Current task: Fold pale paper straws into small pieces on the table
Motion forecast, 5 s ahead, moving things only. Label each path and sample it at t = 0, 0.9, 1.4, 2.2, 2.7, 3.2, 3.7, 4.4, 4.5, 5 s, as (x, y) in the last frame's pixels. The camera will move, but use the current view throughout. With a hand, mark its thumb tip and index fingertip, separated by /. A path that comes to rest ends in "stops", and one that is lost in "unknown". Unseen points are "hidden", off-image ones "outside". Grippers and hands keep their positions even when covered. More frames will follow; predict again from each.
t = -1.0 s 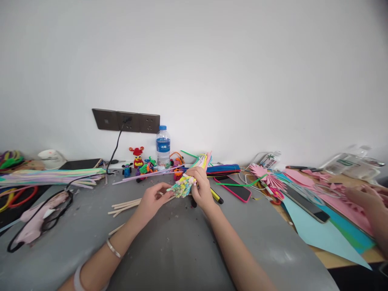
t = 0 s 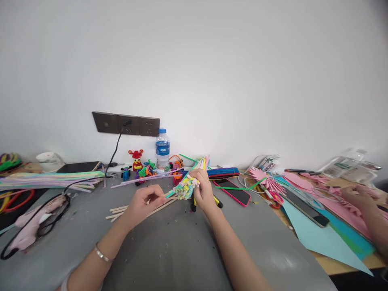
bundle of pastel pipe cleaners: (192, 179) (192, 179) (190, 180) (189, 181) (186, 183) (182, 188) (183, 187) (186, 186) stops
left hand: (165, 197)/(162, 204) (127, 230)/(135, 229) (167, 199)/(164, 213) (165, 201)/(161, 210) (171, 200)/(166, 207) (173, 205)/(168, 201) (172, 201)/(171, 195) (169, 202)/(170, 199) (167, 200)/(170, 199) (166, 198)/(169, 198)
right hand: (195, 182)/(188, 180) (196, 181)/(188, 179) (189, 186)/(180, 184) (190, 186)/(181, 186) (183, 195)/(174, 195) (173, 204)/(166, 205) (183, 197)/(173, 196) (191, 191)/(181, 190) (191, 190)/(182, 189) (194, 187)/(186, 187)

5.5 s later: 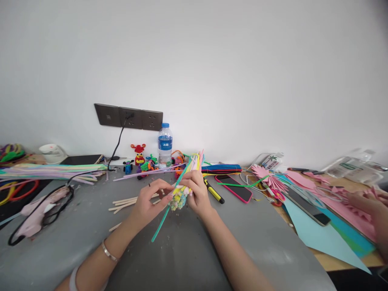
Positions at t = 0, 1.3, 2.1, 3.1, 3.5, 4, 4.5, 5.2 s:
bundle of pastel pipe cleaners: (187, 180) (184, 180) (189, 178) (238, 167) (243, 167) (198, 206) (184, 203) (189, 212)
lilac pipe cleaner: hidden hidden (77, 141) (154, 171) (150, 172) (155, 173) stops
left hand: (172, 195)/(174, 191) (170, 190)/(164, 198) (17, 163)/(35, 176) (133, 177)/(132, 175) (131, 170)/(130, 164) (180, 202)/(187, 189) (184, 201)/(186, 193) (152, 172)/(149, 186)
right hand: (188, 187)/(177, 187) (184, 187)/(175, 187) (191, 183)/(182, 184) (260, 166)/(254, 162) (281, 168)/(279, 169) (213, 162)/(209, 166) (200, 167)/(180, 172) (184, 177)/(182, 178)

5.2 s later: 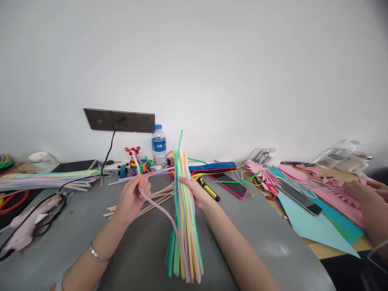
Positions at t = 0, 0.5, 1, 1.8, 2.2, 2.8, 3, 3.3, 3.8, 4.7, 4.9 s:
bundle of pastel pipe cleaners: (184, 212) (202, 195) (221, 187) (207, 197) (207, 197) (208, 197) (207, 201) (197, 208) (182, 211) (184, 219) (184, 219)
lilac pipe cleaner: (159, 207) (116, 173) hidden hidden hidden hidden hidden hidden hidden hidden hidden
small bunch of lilac pipe cleaners: (149, 174) (149, 174) (149, 174) (146, 175) (145, 169) (148, 173) (148, 178) (164, 171) stops
left hand: (144, 174)/(142, 189) (94, 165)/(100, 167) (143, 175)/(150, 175) (148, 189)/(149, 182) (141, 178)/(144, 177) (140, 181)/(144, 183) (138, 183)/(142, 184) (141, 178)/(143, 177) (162, 190)/(160, 193) (151, 188)/(150, 188) (152, 191)/(148, 191)
right hand: (177, 178)/(176, 179) (204, 161)/(198, 163) (231, 159)/(225, 159) (207, 159)/(201, 163) (208, 159)/(202, 163) (208, 159)/(203, 164) (199, 163)/(193, 169) (185, 179)/(182, 175) (167, 194)/(163, 174) unknown

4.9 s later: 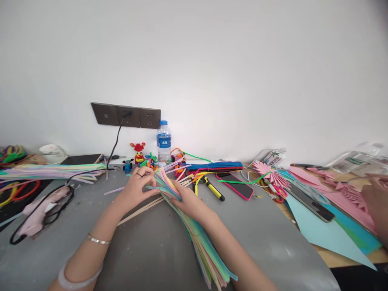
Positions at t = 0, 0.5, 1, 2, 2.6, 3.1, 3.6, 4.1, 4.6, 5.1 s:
bundle of pastel pipe cleaners: (189, 217) (189, 217) (189, 218) (191, 218) (222, 190) (222, 189) (219, 192) (224, 177) (199, 193) (200, 198)
light blue pipe cleaners: hidden hidden hidden (121, 162) (120, 143) (155, 157) (155, 172) (153, 173) stops
left hand: (157, 187)/(153, 187) (156, 184)/(156, 184) (156, 180)/(160, 182) (96, 157)/(95, 157) (104, 159)/(102, 158) (134, 171)/(131, 173) (129, 182)/(131, 175) (132, 181)/(136, 173) (137, 168)/(138, 167) (147, 189)/(146, 191)
right hand: (172, 200)/(166, 181) (171, 200)/(166, 181) (171, 202)/(165, 183) (172, 200)/(170, 177) (222, 162)/(222, 161) (222, 161)/(222, 163) (219, 161)/(218, 164) (216, 167)/(222, 151) (189, 197)/(185, 182) (186, 200)/(182, 186)

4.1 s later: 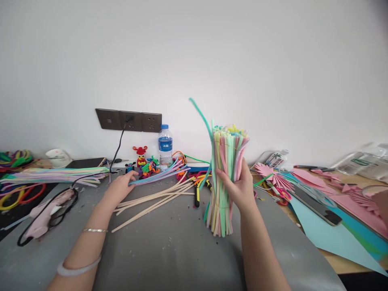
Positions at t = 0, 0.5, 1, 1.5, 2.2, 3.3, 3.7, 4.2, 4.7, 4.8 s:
bundle of pastel pipe cleaners: (224, 179) (200, 196) (202, 201) (200, 203) (197, 206) stops
lilac pipe cleaner: hidden hidden hidden hidden (173, 197) (105, 133) (150, 178) hidden hidden hidden
left hand: (134, 184)/(138, 176) (139, 171)/(140, 170) (149, 192)/(148, 194) (156, 196)/(152, 203) (165, 195)/(161, 197) (86, 164)/(75, 169) (129, 177)/(128, 177) (161, 194)/(159, 194) (162, 191)/(163, 194) (164, 195)/(162, 197)
right hand: (216, 169)/(222, 154) (190, 200)/(187, 185) (188, 203)/(184, 189) (187, 208)/(180, 190) (181, 213)/(176, 198) (184, 213)/(179, 197) (184, 213)/(180, 198) (183, 205)/(178, 197) (182, 211)/(178, 200) (181, 213)/(178, 200)

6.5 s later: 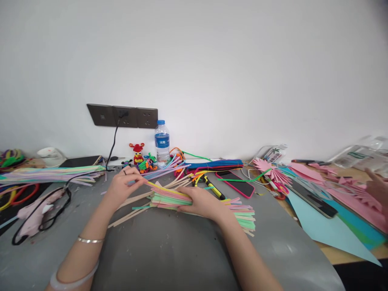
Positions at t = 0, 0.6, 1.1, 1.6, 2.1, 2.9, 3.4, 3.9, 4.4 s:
bundle of pastel pipe cleaners: (199, 205) (200, 206) (200, 205) (199, 205) (204, 203) (189, 192) (182, 194) (183, 189) (180, 191)
yellow pipe cleaner: (167, 190) (167, 194) (170, 193) (166, 190) (161, 185) (152, 177) (148, 178) stops
left hand: (146, 179)/(146, 185) (152, 191)/(150, 195) (151, 186)/(148, 191) (139, 176)/(137, 180) unknown
right hand: (178, 210)/(174, 196) (179, 198)/(178, 199) (185, 197)/(187, 200) (180, 211)/(177, 200) (187, 205)/(180, 194) (186, 197)/(185, 189) (177, 202)/(177, 189) (178, 201)/(177, 184) (176, 204)/(176, 188)

